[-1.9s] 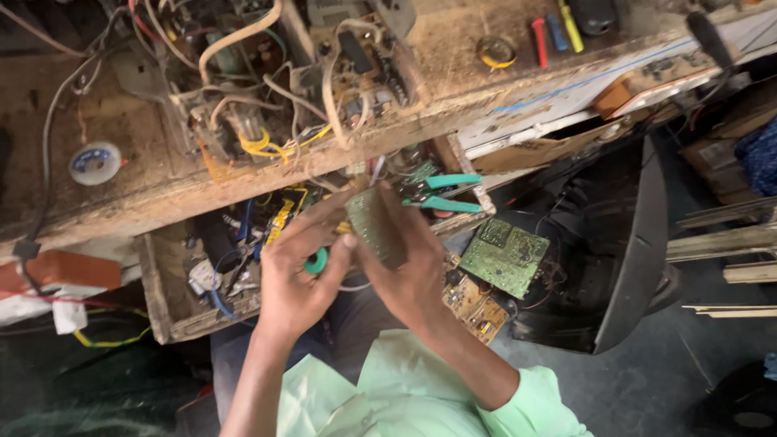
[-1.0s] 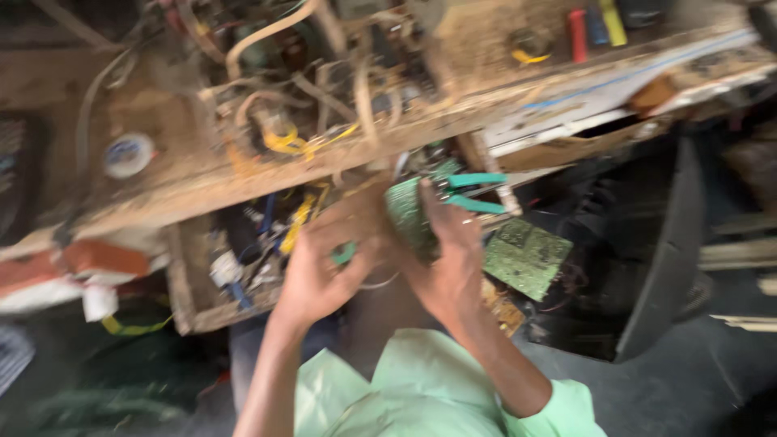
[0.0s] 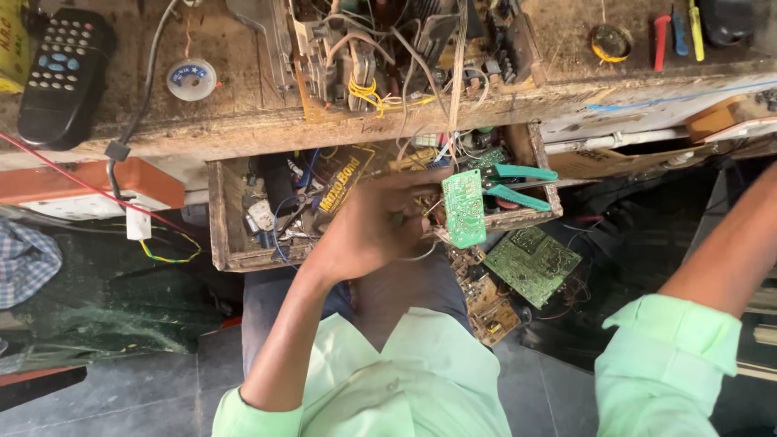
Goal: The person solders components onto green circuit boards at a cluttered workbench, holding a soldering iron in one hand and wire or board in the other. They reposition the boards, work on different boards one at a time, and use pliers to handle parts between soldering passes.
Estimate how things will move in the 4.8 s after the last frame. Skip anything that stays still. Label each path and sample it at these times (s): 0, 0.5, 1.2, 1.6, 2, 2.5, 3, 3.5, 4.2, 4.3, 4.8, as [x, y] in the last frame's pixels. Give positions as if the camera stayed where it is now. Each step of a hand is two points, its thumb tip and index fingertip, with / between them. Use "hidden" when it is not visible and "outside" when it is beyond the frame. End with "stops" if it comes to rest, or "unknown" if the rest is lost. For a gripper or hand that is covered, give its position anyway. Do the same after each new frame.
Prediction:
small green circuit board: [464, 209] [464, 217] [458, 217] [454, 218] [453, 218] [457, 218] [460, 218] [458, 219] [456, 220] stops
black-handled soldering iron: [705, 159] [566, 240] [529, 236] [523, 237] [520, 236] [529, 237] [533, 239] [544, 235] [525, 230] stops
left hand: [411, 223]/[409, 223] [412, 231]/[409, 229] [409, 232]/[390, 235] [409, 232]/[396, 233] [408, 233]/[396, 235] [407, 232]/[412, 227] [412, 237]/[440, 183] [407, 231]/[432, 196] [407, 228]/[403, 230] [406, 228]/[409, 228] [407, 229]/[417, 221]
right hand: outside [622, 251]/[602, 249] [590, 243]/[567, 242] [586, 243]/[564, 246] [584, 246]/[565, 246] [586, 246]/[567, 246] [588, 246]/[569, 247] [598, 244]/[576, 243] [588, 234]/[564, 239] stops

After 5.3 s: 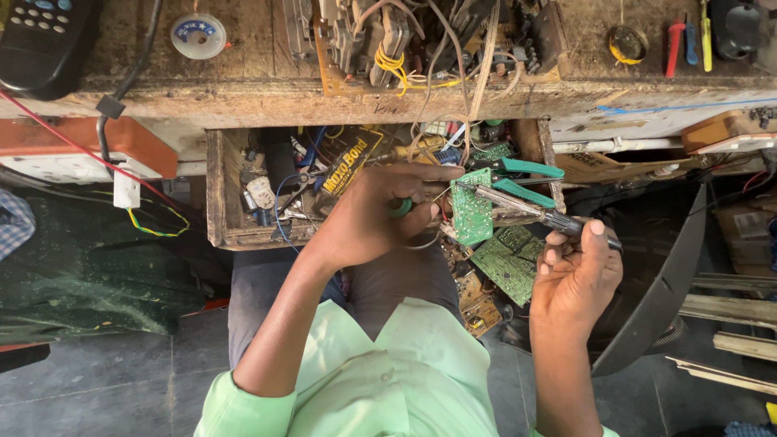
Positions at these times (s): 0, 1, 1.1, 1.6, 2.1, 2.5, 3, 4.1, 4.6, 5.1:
small green circuit board: [472, 206] [470, 212] [469, 213] [468, 216] [465, 222] [464, 220] [468, 218] stops
black-handled soldering iron: [546, 217] [553, 213] [553, 212] [556, 207] [567, 176] [566, 179] [563, 193] [557, 210] stops
left hand: [428, 213]/[439, 202] [432, 213]/[442, 203] [430, 213]/[442, 202] [425, 215]/[432, 211] [429, 217]/[429, 219] [429, 215]/[422, 221] [427, 214]/[438, 207] [436, 220]/[444, 211] [435, 219]/[439, 211] [430, 219]/[436, 215]
right hand: [599, 227]/[577, 230] [608, 215]/[588, 221] [609, 214]/[589, 220] [612, 204]/[595, 212] [630, 161]/[611, 168] [627, 166]/[606, 174] [627, 186]/[604, 190] [616, 207]/[591, 214] stops

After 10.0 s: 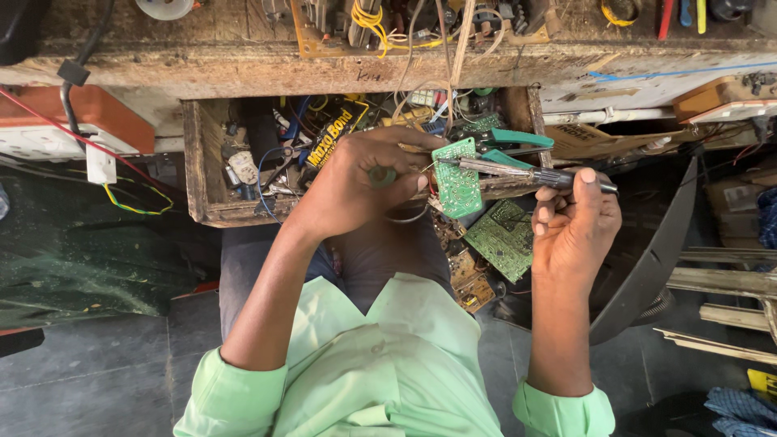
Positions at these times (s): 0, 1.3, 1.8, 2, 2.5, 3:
left hand: [416, 183]/[430, 171] [418, 186]/[428, 174] [417, 186]/[405, 185] [418, 185]/[402, 185] [416, 183]/[419, 177] [415, 180]/[424, 173]
right hand: [592, 174]/[572, 181] [597, 177]/[576, 186] [597, 185]/[578, 194] [596, 189]/[580, 194] [600, 188]/[580, 196] [602, 184]/[582, 190]

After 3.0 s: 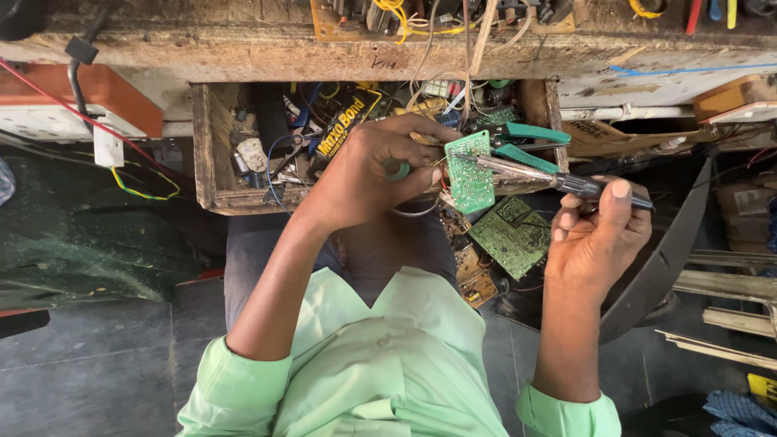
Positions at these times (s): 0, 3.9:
small green circuit board: [470, 172] [533, 224]
left hand: [429, 176]/[438, 168] [523, 137]/[505, 131]

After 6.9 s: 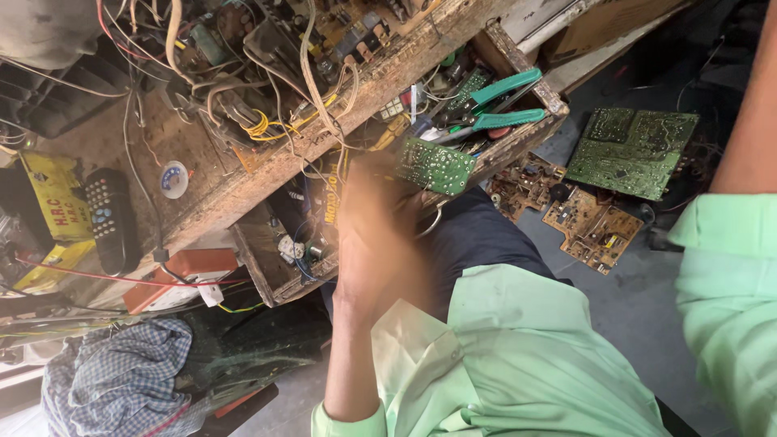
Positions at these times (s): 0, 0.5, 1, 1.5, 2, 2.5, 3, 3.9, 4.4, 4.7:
small green circuit board: [437, 166] [438, 164] [434, 164] [430, 167] [427, 168] [426, 168] [423, 172] [426, 179] [435, 159] [417, 171]
black-handled soldering iron: hidden hidden hidden [545, 187] [533, 184] [522, 198] [511, 220] [469, 107] [512, 80] [496, 85]
left hand: [412, 203]/[406, 188] [414, 201]/[406, 181] [417, 197]/[404, 179] [415, 201]/[411, 190] [416, 204]/[410, 193] [415, 203]/[409, 195] [415, 204]/[406, 196] [400, 218]/[396, 195] [399, 214]/[397, 197] [401, 227]/[393, 210]

